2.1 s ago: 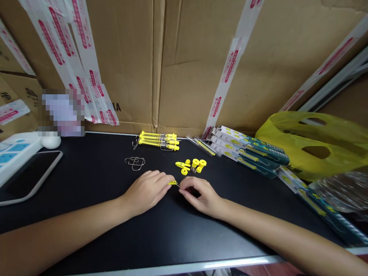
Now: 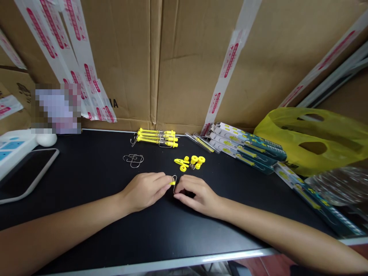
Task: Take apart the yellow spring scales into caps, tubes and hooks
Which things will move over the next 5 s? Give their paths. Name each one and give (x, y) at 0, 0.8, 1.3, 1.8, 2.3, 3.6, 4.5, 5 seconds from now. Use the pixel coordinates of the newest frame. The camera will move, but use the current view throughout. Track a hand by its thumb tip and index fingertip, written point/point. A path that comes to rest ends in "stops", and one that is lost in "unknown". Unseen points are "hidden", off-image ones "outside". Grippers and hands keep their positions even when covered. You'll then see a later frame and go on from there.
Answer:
yellow scale rod with metal spring: (172, 183) (174, 191) (169, 188) (169, 185) (173, 187) (176, 189) (176, 188) (178, 193)
metal wire hook: (174, 182) (176, 189) (175, 188) (176, 179) (179, 180) (180, 181) (181, 184) (182, 190)
left hand: (169, 186)/(172, 186) (170, 191)/(166, 193) (171, 189)/(169, 189) (171, 187)/(177, 172) (171, 187)/(178, 174) (171, 190)/(169, 190) (170, 189)/(180, 176) (168, 190)/(181, 181)
right hand: (176, 196)/(177, 197) (171, 202)/(181, 200) (171, 196)/(177, 192) (176, 189)/(179, 195) (172, 192)/(178, 203) (176, 198)/(190, 200) (174, 194)/(183, 203) (176, 200)/(186, 207)

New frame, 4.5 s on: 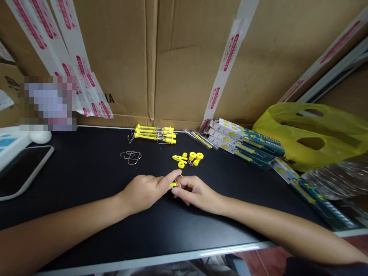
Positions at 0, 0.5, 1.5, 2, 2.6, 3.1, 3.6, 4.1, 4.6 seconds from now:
yellow scale rod with metal spring: (173, 185) (175, 189) (175, 188) (173, 187) (174, 193) (173, 194) (173, 207) (169, 198) (168, 193)
metal wire hook: (178, 180) (180, 186) (180, 184) (177, 183) (170, 166) (130, 160) (130, 160) hidden hidden
left hand: (167, 185)/(177, 173) (165, 186)/(179, 177) (170, 188)/(174, 178) (166, 181)/(160, 182) (170, 190)/(165, 192) (169, 193)/(164, 193) (172, 196)/(176, 196) (176, 206)/(187, 208) (173, 201)/(189, 203)
right hand: (171, 191)/(180, 200) (173, 196)/(184, 203) (176, 196)/(191, 201) (179, 195)/(191, 200) (167, 175)/(178, 178) (130, 159)/(130, 153) (158, 163)/(156, 169) (169, 179)/(178, 190) (169, 196)/(165, 195)

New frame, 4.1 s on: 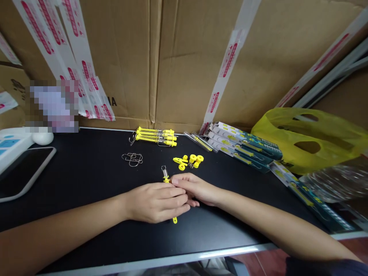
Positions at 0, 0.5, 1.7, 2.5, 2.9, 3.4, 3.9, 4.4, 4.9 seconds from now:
yellow scale rod with metal spring: (171, 199) (169, 194) (173, 171) (177, 177) (176, 181) (194, 139) (196, 146) hidden hidden
yellow slotted round cap: hidden hidden (201, 162) (190, 169) stops
left hand: (178, 208)/(188, 209) (175, 203)/(191, 205) (165, 173)/(171, 170) (166, 177)/(172, 176) (167, 181)/(174, 179) (164, 176)/(168, 156) (166, 180)/(172, 181) stops
right hand: (171, 181)/(179, 192) (170, 197)/(167, 197) (197, 166)/(200, 164) (188, 174)/(191, 170) (182, 180)/(187, 184) (203, 145)/(203, 150) (200, 150)/(204, 149) (178, 146)/(181, 141) (164, 145)/(167, 141)

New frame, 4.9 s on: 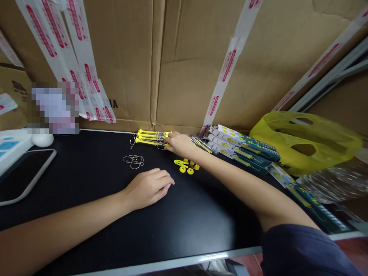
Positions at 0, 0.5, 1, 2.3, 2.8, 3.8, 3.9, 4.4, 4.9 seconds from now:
yellow spring scale with hook: (154, 143) (147, 141) (157, 186) (157, 185) (159, 185) stops
left hand: (169, 185)/(174, 185) (170, 191)/(176, 190) (175, 195)/(178, 189) (169, 183)/(164, 187) (170, 183)/(165, 187) (174, 195)/(171, 184) stops
right hand: (165, 147)/(168, 143) (166, 153)/(165, 149) (177, 190)/(176, 187) (184, 188)/(186, 190) (187, 190)/(188, 192) (185, 191)/(189, 192) (185, 193)/(186, 189) stops

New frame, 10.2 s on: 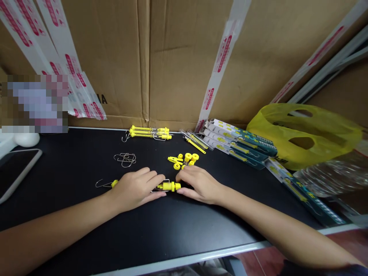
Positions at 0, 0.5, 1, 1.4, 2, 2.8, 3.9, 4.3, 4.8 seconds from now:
small yellow screw cap: (178, 186) (179, 187) (178, 187) (179, 187) (179, 187) (179, 186) (186, 165) (177, 158) (175, 159)
right hand: (176, 192)/(179, 185) (176, 194)/(179, 185) (176, 192)/(177, 187) (175, 198)/(178, 184) (176, 197)/(178, 185) (176, 197)/(178, 184) (184, 169)/(185, 165) (176, 159)/(178, 156) (177, 161)/(177, 156)

